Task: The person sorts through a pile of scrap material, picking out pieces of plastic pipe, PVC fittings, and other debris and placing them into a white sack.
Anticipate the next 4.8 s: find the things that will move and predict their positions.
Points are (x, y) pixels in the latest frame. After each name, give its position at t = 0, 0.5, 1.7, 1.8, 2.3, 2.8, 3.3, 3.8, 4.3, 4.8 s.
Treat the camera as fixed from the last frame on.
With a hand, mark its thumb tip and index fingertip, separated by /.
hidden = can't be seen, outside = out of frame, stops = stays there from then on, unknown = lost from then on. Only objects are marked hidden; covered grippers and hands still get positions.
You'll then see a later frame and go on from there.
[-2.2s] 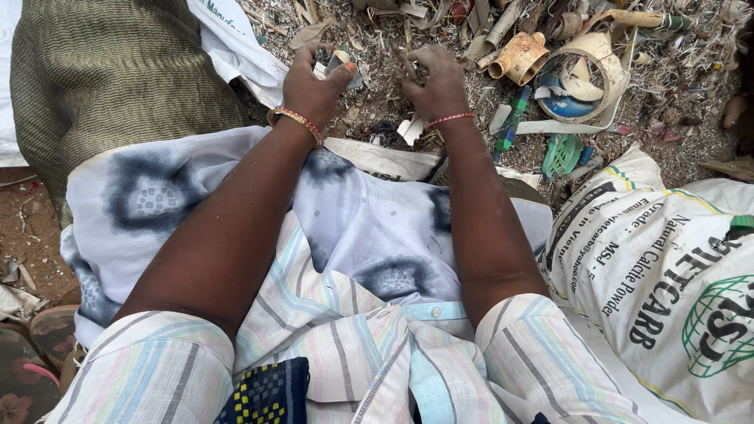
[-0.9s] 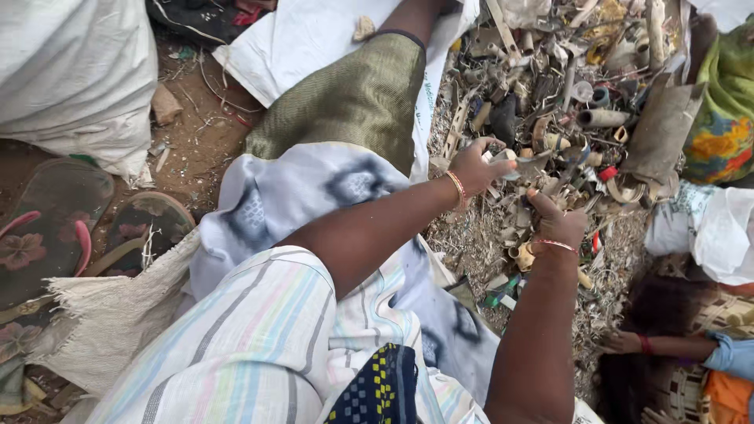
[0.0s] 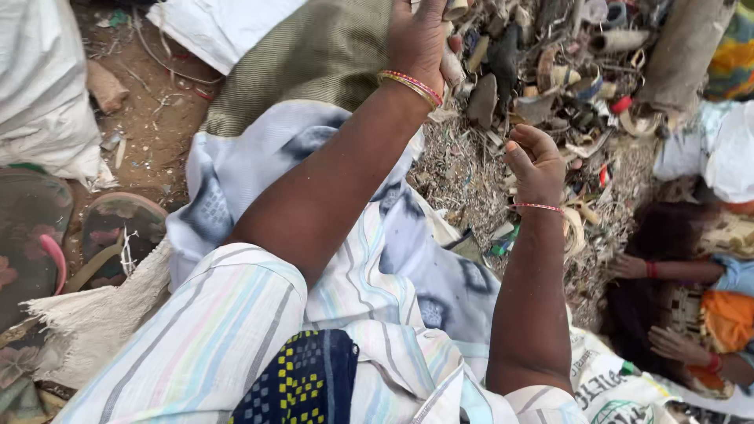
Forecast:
bunch of small grey and white plastic scraps: (454, 24) (458, 147) (467, 156) (467, 157) (471, 157) (464, 146) (458, 120) (450, 80) stops
small grey plastic shard: hidden hidden (511, 189) (506, 184) (473, 166) hidden hidden hidden hidden hidden
left hand: outside (472, 151)/(462, 137) (476, 165)/(468, 152) (479, 166)/(472, 152) (487, 160)/(477, 145) (479, 148)/(467, 134) (471, 122)/(460, 106) (466, 80)/(448, 63) stops
right hand: (510, 143)/(520, 126) (479, 211)/(484, 197) (514, 190)/(514, 190) (512, 184)/(515, 181) (507, 197)/(506, 196) (489, 200)/(489, 198) (429, 204)/(442, 172) (468, 184)/(485, 167) (422, 159)/(424, 143) (452, 145)/(457, 127)

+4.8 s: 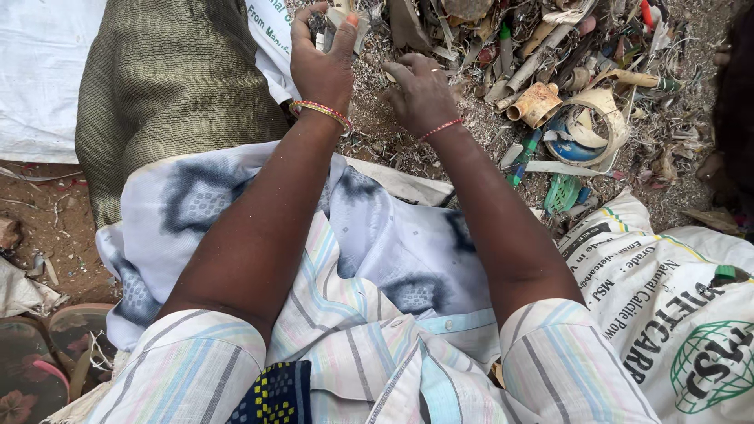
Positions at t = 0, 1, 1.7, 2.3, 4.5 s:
bunch of small grey and white plastic scraps: (343, 26) (382, 69) (407, 94) (406, 92) hidden
flat beige plastic strip: hidden (467, 111) (503, 87) (420, 105) hidden
left hand: (349, 20)/(326, 6) (398, 66)/(380, 50) (421, 92)/(412, 74) (438, 92)/(423, 79) (752, 203)/outside
right hand: (391, 91)/(387, 66) (497, 126)/(498, 114) (493, 102)/(501, 90) (489, 98)/(509, 81) outside

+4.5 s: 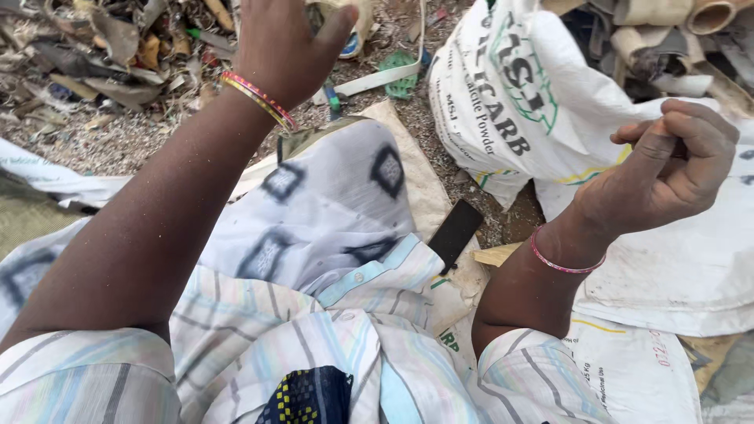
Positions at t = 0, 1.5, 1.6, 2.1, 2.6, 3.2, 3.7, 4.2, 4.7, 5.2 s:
left hand: (346, 22)/outside (176, 168)/(174, 162) (176, 168)/(175, 163) (183, 168)/(181, 164) (181, 169)/(178, 164) (185, 172)/(183, 166) (186, 170)/(183, 165) (192, 169)/(188, 163) stops
right hand: (674, 112)/(668, 116) (195, 131)/(175, 109) (199, 138)/(179, 99) (247, 117)/(245, 102) (245, 153)/(231, 137) (217, 179)/(211, 177) (294, 89)/(302, 82) (238, 170)/(243, 132) (247, 124)/(243, 105) (245, 161)/(252, 98)

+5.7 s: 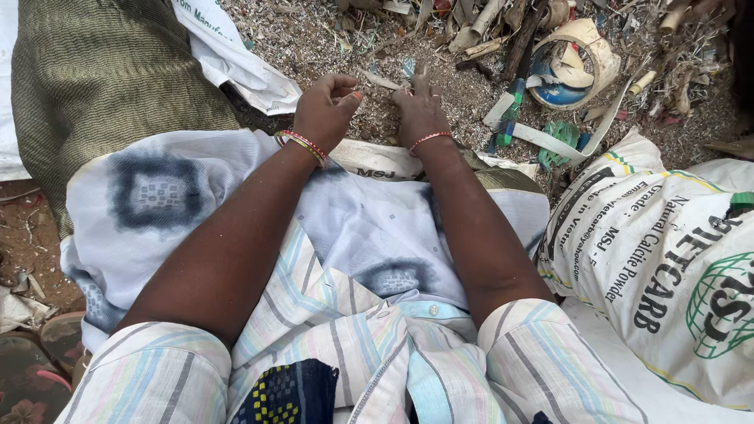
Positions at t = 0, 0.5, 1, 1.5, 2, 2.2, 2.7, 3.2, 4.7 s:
handful of brownish scrap flakes: (383, 90) (380, 75) outside hidden hidden hidden hidden hidden hidden
black smartphone: hidden hidden hidden hidden hidden (572, 389) (572, 389) (495, 331) (480, 334)
left hand: (359, 96)/(353, 84) (375, 72)/(367, 64) outside (308, 88)/outside (452, 101)/(432, 111) (608, 173)/(590, 78) (436, 204)/(430, 138) (381, 189)/(388, 135) (402, 212)/(415, 168)
right hand: (405, 128)/(394, 104) (365, 89)/(371, 60) unknown

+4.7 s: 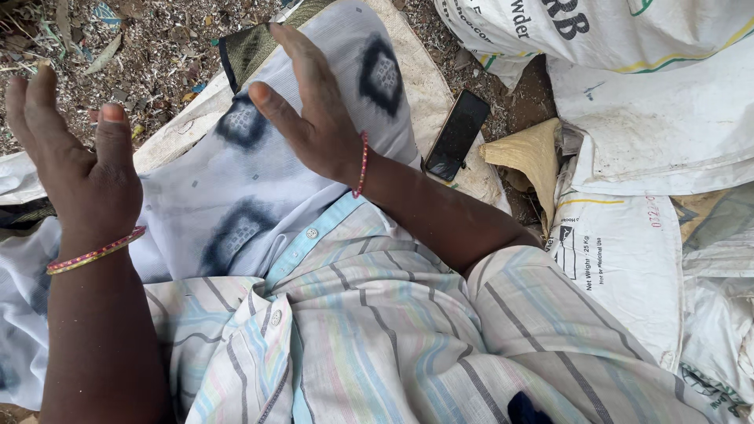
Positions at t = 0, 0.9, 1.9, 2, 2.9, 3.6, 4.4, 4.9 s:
left hand: (133, 149)/(64, 104) (139, 95)/(77, 11) (108, 92)/(30, 51) (142, 103)/(66, 37) (21, 135)/outside (65, 125)/outside outside outside
right hand: (259, 100)/(280, 36) (110, 40)/(47, 23) (70, 80)/(65, 103) (86, 71)/(40, 85) outside outside outside (4, 196)/outside

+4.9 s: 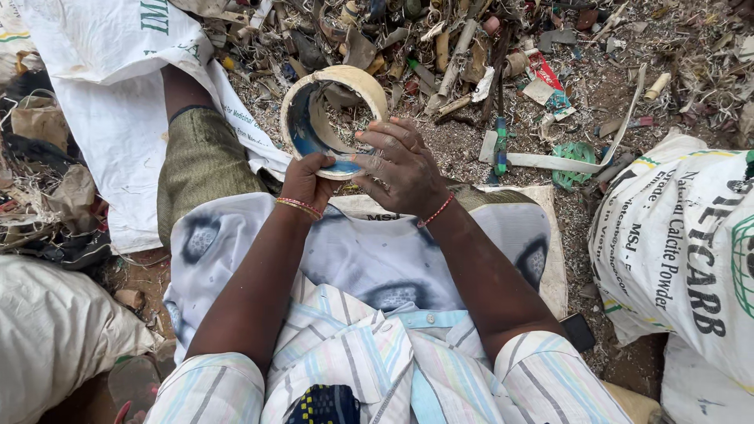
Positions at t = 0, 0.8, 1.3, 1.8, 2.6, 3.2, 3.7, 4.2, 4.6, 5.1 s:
large cream PVC coupling with blue lining: (335, 120) (331, 121) (312, 131) (345, 141) (355, 131) (376, 136) (351, 128) (387, 132) (504, 83) hidden
left hand: (329, 158)/(334, 149) (320, 154)/(301, 128) (319, 154)/(310, 144) (340, 164)/(358, 165) (338, 150)/(360, 155) (358, 159)/(350, 155) (310, 131)/(342, 158) (334, 148)/(343, 150) (320, 148)/(311, 124) (312, 165)/(306, 137)
right hand: (355, 176)/(358, 156) (358, 159)/(368, 120) (329, 189)/(336, 139) (345, 180)/(345, 145) (340, 171)/(358, 127) (415, 106)/(398, 107) (374, 146)/(380, 159) (410, 119)/(403, 115) (561, 97)/(548, 61) unknown

